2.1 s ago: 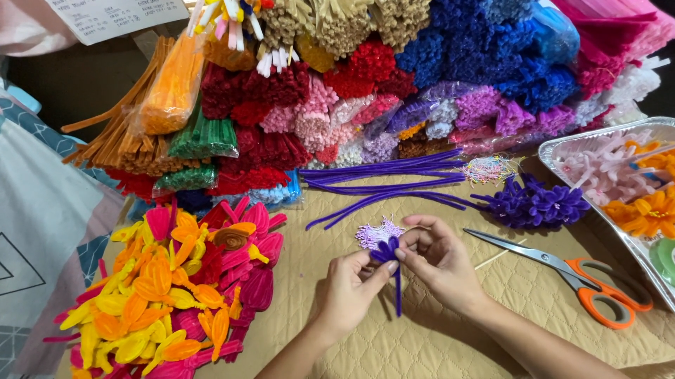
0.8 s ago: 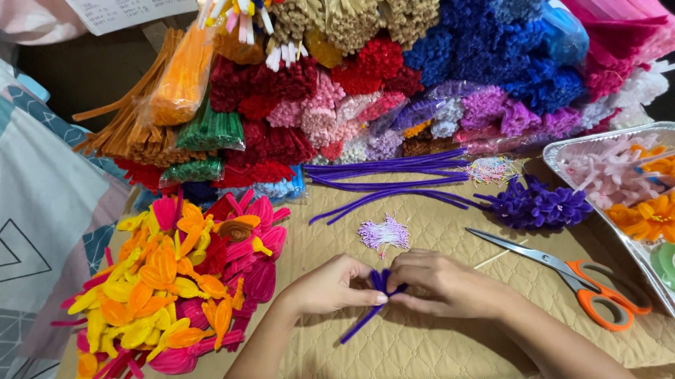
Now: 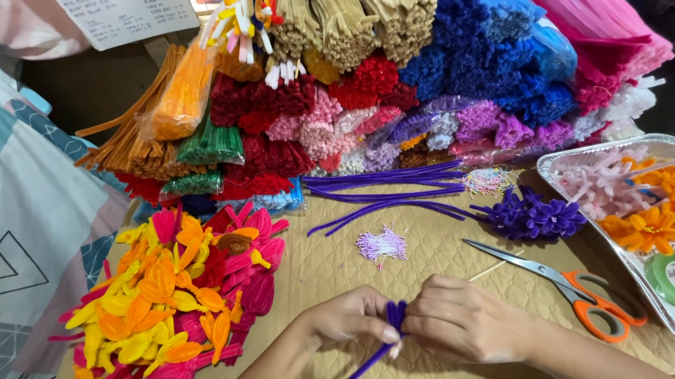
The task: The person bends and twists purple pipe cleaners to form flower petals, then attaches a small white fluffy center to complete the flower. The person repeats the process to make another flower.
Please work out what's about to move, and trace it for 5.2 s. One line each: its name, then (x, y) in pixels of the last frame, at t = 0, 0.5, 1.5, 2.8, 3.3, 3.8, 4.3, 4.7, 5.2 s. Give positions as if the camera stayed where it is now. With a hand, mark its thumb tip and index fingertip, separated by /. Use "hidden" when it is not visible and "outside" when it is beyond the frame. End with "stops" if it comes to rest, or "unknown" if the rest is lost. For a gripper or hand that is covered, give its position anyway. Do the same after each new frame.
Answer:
purple pipe cleaner flower with stem: (393, 324) (408, 297) (401, 272) (376, 260) (379, 262) (379, 269) (375, 259) (383, 287) (383, 287)
left hand: (398, 339)/(399, 346) (405, 304)/(404, 293) (409, 278)/(407, 271) (377, 250)/(374, 245) (366, 261)/(375, 247) (369, 261)/(374, 255) (368, 243)/(378, 249) (293, 206)/(319, 203) (310, 210)/(320, 202)
right hand: (410, 339)/(401, 326) (409, 284)/(428, 296) (414, 265)/(408, 272) (381, 263)/(381, 265) (386, 263)/(382, 268) (385, 270)/(383, 277) (383, 268)/(382, 267) (399, 232)/(394, 238) (385, 190)/(382, 190)

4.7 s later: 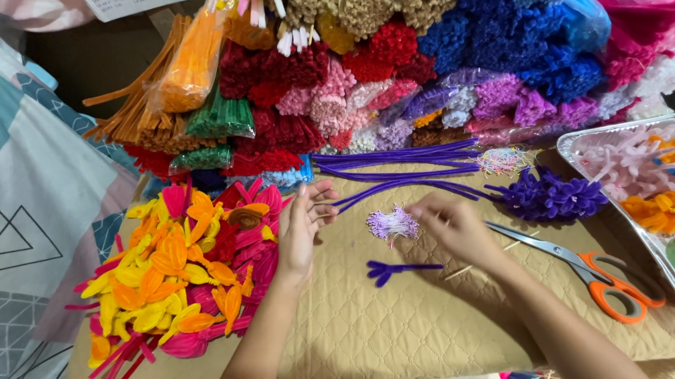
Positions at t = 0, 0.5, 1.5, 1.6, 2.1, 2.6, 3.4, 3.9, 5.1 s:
long purple pipe cleaner: hidden hidden (397, 163) (400, 148) (406, 234) (392, 208) (454, 253) (473, 259) (419, 209)
left hand: (303, 187)/(329, 184) (319, 191)/(330, 183) (326, 197)/(335, 192) (330, 199)/(338, 191) (353, 203)/(355, 188) (338, 200)/(338, 181) (352, 204)/(377, 231) (397, 300)/(397, 297) (434, 221)/(434, 219)
right hand: (412, 215)/(407, 221) (395, 173)/(392, 172) (399, 168)/(405, 167) (400, 153)/(404, 153) (391, 222)/(386, 224) (412, 213)/(406, 211) (415, 243)/(416, 253) (410, 282)/(424, 289) (428, 197)/(427, 201)

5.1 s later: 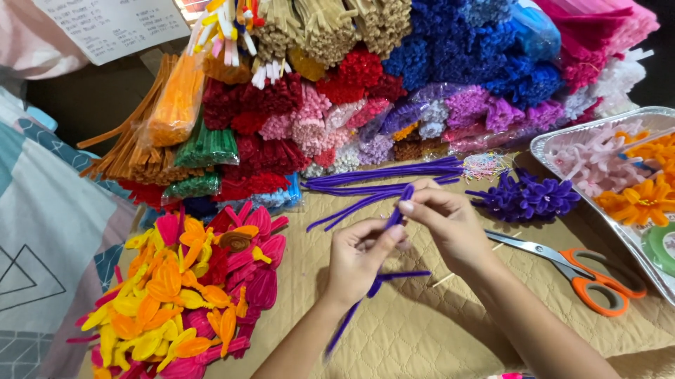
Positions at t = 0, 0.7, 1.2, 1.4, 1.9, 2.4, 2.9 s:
long purple pipe cleaner: (394, 219) (383, 202) (375, 210) (380, 213) (379, 221) (398, 317) (394, 350)
left hand: (408, 229)/(409, 227) (373, 214)/(375, 198) (379, 217)/(380, 211) (385, 222)/(382, 216) (385, 230)/(386, 232) (394, 315)/(397, 314) (395, 348)/(393, 347)
right hand: (402, 206)/(401, 211) (383, 213)/(385, 214) (385, 218)/(381, 210) (385, 226)/(388, 216) (385, 234)/(389, 230) (438, 322)/(408, 306) (421, 360)/(409, 341)

